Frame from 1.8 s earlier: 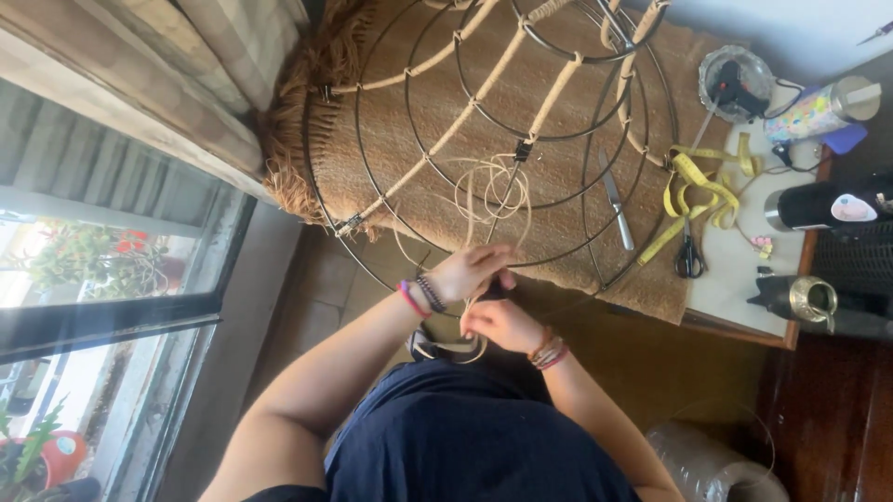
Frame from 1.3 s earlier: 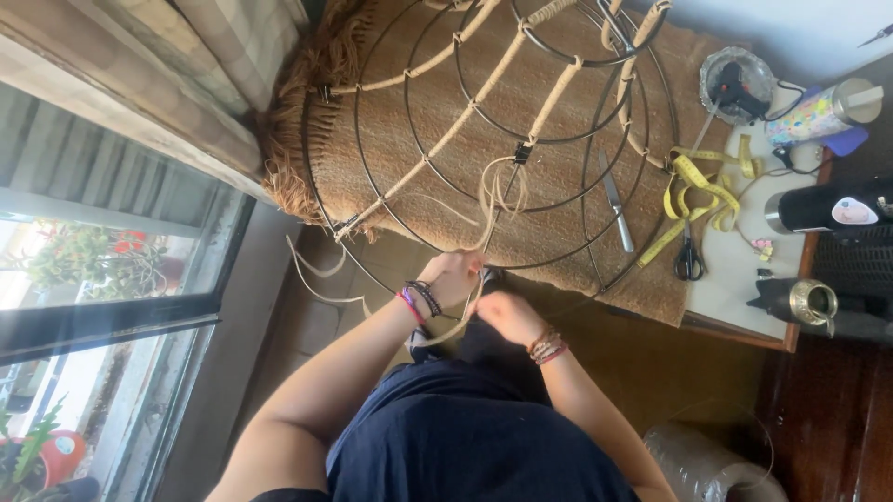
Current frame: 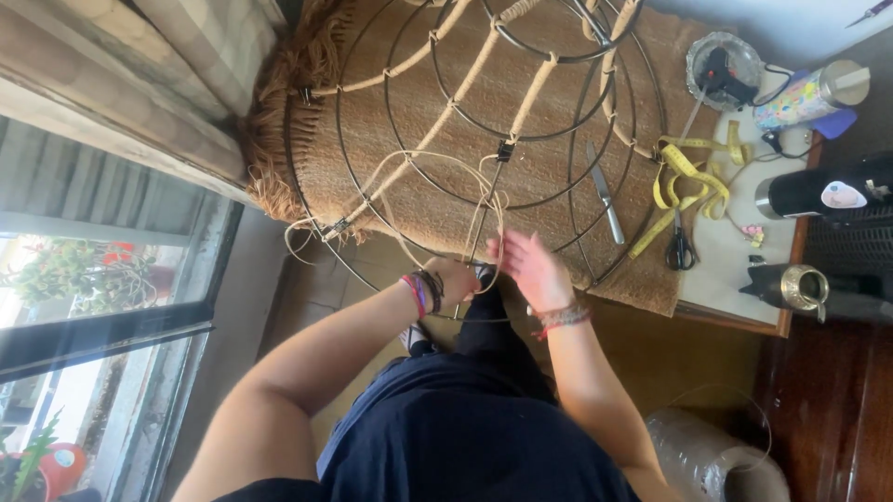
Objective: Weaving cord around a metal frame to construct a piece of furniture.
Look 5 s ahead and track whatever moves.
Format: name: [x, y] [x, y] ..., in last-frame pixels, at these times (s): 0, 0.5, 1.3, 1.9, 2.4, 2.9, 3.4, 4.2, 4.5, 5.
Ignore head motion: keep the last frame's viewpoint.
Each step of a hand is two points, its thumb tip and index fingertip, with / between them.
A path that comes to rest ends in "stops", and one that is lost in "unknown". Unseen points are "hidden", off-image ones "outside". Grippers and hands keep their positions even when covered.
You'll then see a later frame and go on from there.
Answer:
tan weaving cord: [446, 223] [468, 222] [468, 226] [452, 218] [447, 213] [474, 227] [462, 254] [462, 241] stops
left hand: [480, 292]/[466, 293] [465, 299]/[479, 304] [503, 317]/[504, 326] [532, 236]/[508, 229] [481, 263]/[489, 224] [488, 301]/[490, 308] [495, 249]/[510, 249] [484, 257]/[502, 238] [486, 254]/[505, 253] [482, 272]/[500, 269]
right hand: [519, 241]/[494, 234] [522, 254]/[502, 256] [542, 231]/[506, 232] [495, 282]/[492, 279] [501, 248]/[492, 266] [535, 249]/[506, 248] [482, 296]/[477, 298] [483, 308]/[476, 313] [481, 304]/[472, 308] [502, 269]/[487, 273]

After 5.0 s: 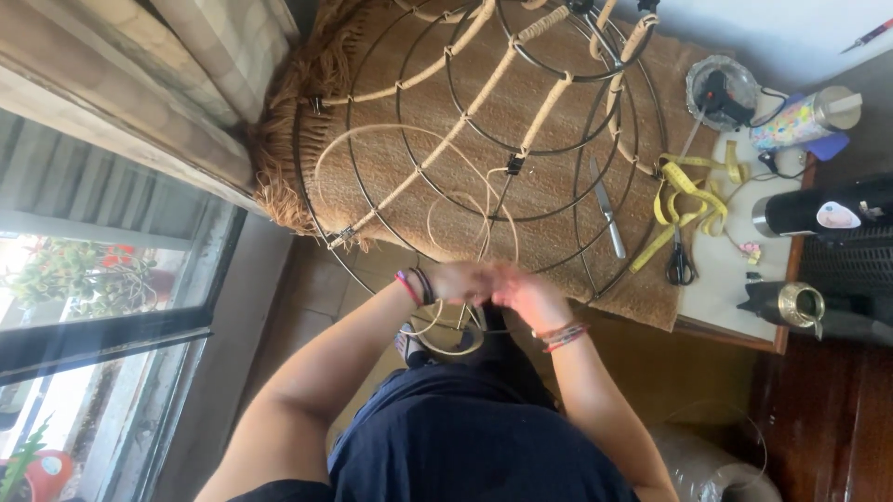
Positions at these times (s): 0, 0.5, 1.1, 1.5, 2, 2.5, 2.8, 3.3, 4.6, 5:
tan weaving cord: [467, 244] [469, 253] [459, 259] [463, 239] [471, 239] [463, 244] [492, 207] [483, 237] [479, 256] [507, 219]
black binder clip: [515, 163] [515, 163] [512, 163] [567, 169] [606, 117] stops
left hand: [486, 280]/[504, 278] [460, 314]/[461, 317] [495, 184]/[493, 152] [516, 163]/[512, 162] [493, 168]/[492, 168] [521, 157]/[518, 151] [499, 162]/[496, 164] [518, 173]/[517, 182] [530, 169]/[535, 168] [514, 171]/[507, 191]
right hand: [506, 277]/[491, 281] [521, 250]/[511, 243] [526, 179]/[531, 157] [572, 175]/[578, 169] [615, 120]/[598, 126] [518, 159]/[511, 142] [543, 193]/[537, 191] [525, 164]/[530, 169] [547, 210]/[549, 227] [655, 241]/[651, 273]

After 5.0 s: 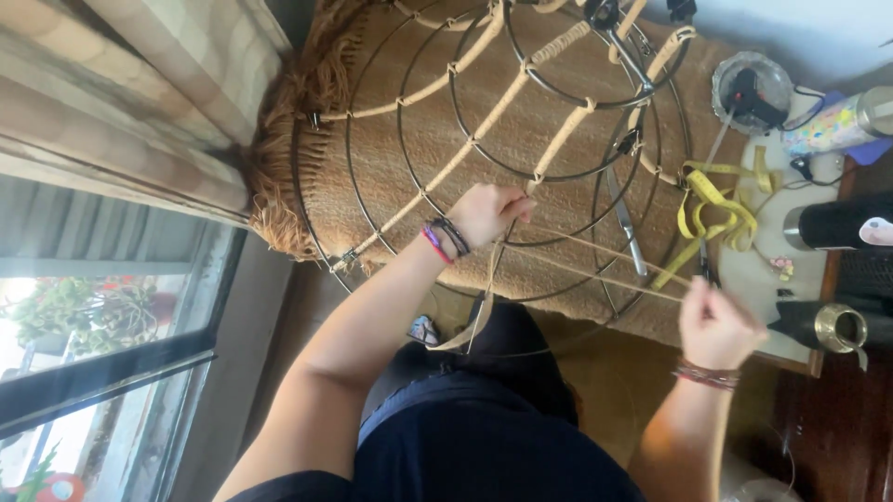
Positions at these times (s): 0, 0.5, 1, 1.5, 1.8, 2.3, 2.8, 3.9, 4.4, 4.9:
tan weaving cord: [523, 251] [501, 318] [512, 312] [489, 290] [511, 269] [504, 291] [532, 263] [542, 252] [513, 272] [530, 242]
left hand: [530, 201]/[523, 221] [521, 207]/[521, 210] [533, 237]/[529, 229] [513, 232]/[512, 232] [506, 224]/[514, 243] [507, 222]/[514, 240] [505, 176]/[500, 180] [528, 210]/[517, 224] [506, 217]/[505, 222] [499, 216]/[510, 236]
right hand: [689, 276]/[685, 310] [517, 232]/[517, 229] [520, 190]/[516, 202] [548, 223]/[539, 216] [639, 235]/[627, 217] [533, 213]/[534, 207] [533, 200]/[556, 165] [633, 269]/[637, 277] [518, 219]/[506, 203] [516, 257]/[519, 257]

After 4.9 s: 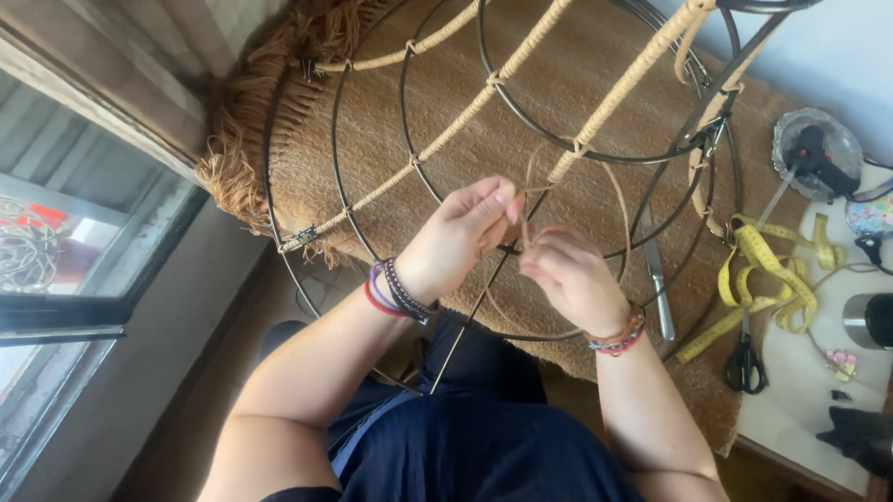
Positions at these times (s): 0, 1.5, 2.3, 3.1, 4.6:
tan weaving cord: [544, 237] [487, 290] [535, 284] [484, 285] [519, 250]
left hand: [507, 184]/[518, 217] [505, 157]/[497, 164] [561, 186]/[563, 217] [548, 194]/[539, 204] [512, 166]/[510, 170]
right hand: [519, 260]/[523, 262] [543, 228]/[550, 217] [525, 316]/[522, 311] [542, 235]/[539, 228] [554, 196]/[557, 177]

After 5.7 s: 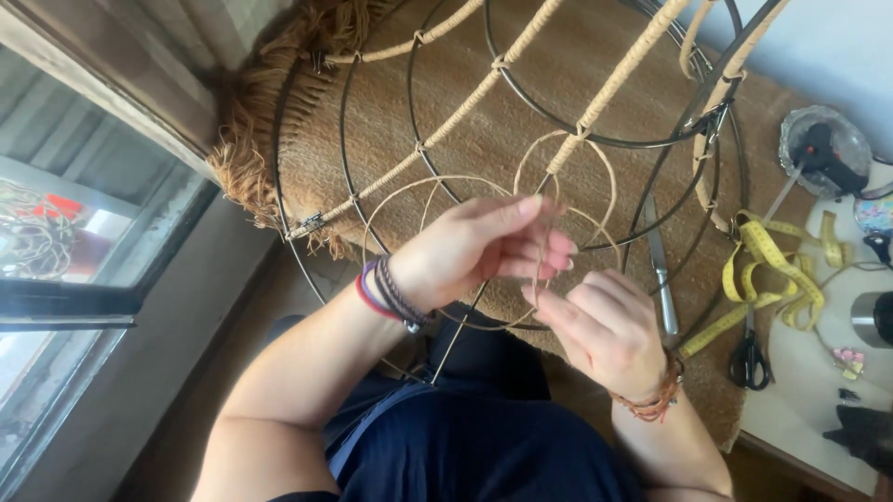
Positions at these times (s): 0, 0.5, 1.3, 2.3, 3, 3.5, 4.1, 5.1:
tan weaving cord: [523, 223] [526, 246] [508, 248] [511, 235] [512, 226] [516, 209] [512, 225] [522, 224]
left hand: [541, 211]/[567, 220] [531, 190]/[533, 200] [536, 186]/[540, 197] [519, 190]/[523, 198] [541, 165]/[540, 173] [513, 192]/[537, 219] [517, 155]/[515, 155] [522, 186]/[536, 156]
right hand: [532, 311]/[530, 297] [636, 266]/[631, 255] [549, 199]/[555, 169] [560, 305]/[561, 298] [549, 193]/[534, 169] [536, 281]/[530, 278] [540, 192]/[537, 141] [544, 190]/[529, 182]

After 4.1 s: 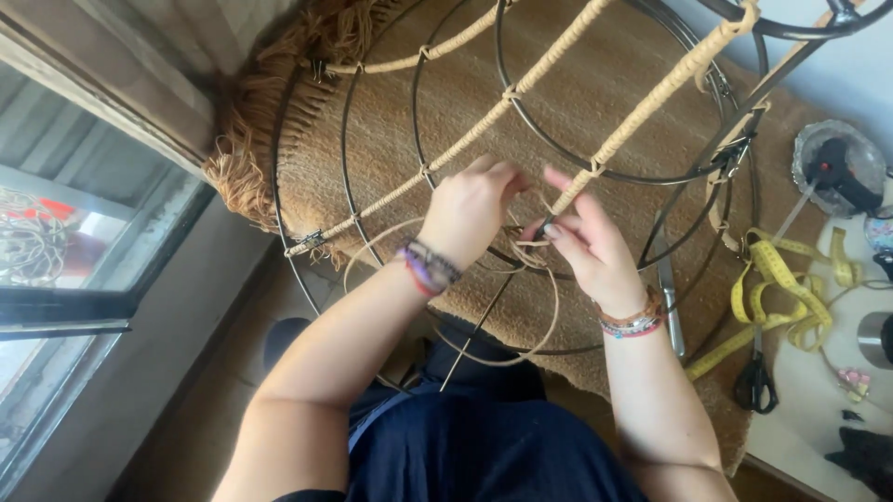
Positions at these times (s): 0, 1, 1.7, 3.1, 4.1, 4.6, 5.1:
tan weaving cord: [519, 258] [530, 260] [544, 256] [525, 249] [523, 250] [526, 267] [531, 277]
black binder clip: [731, 156] [731, 156] [731, 156] [588, 236] [556, 223] stops
left hand: [526, 185]/[523, 183] [533, 224]/[547, 193] [534, 181]/[530, 179] [535, 198]/[526, 226] [438, 217]/[440, 208] [545, 366]/[530, 356] [516, 358]/[512, 348]
right hand: [550, 227]/[548, 173] [554, 224]/[538, 214] [594, 245]/[586, 260] [605, 251]/[615, 228] [602, 238]/[580, 228] [549, 354]/[553, 348] [578, 367]/[592, 365]

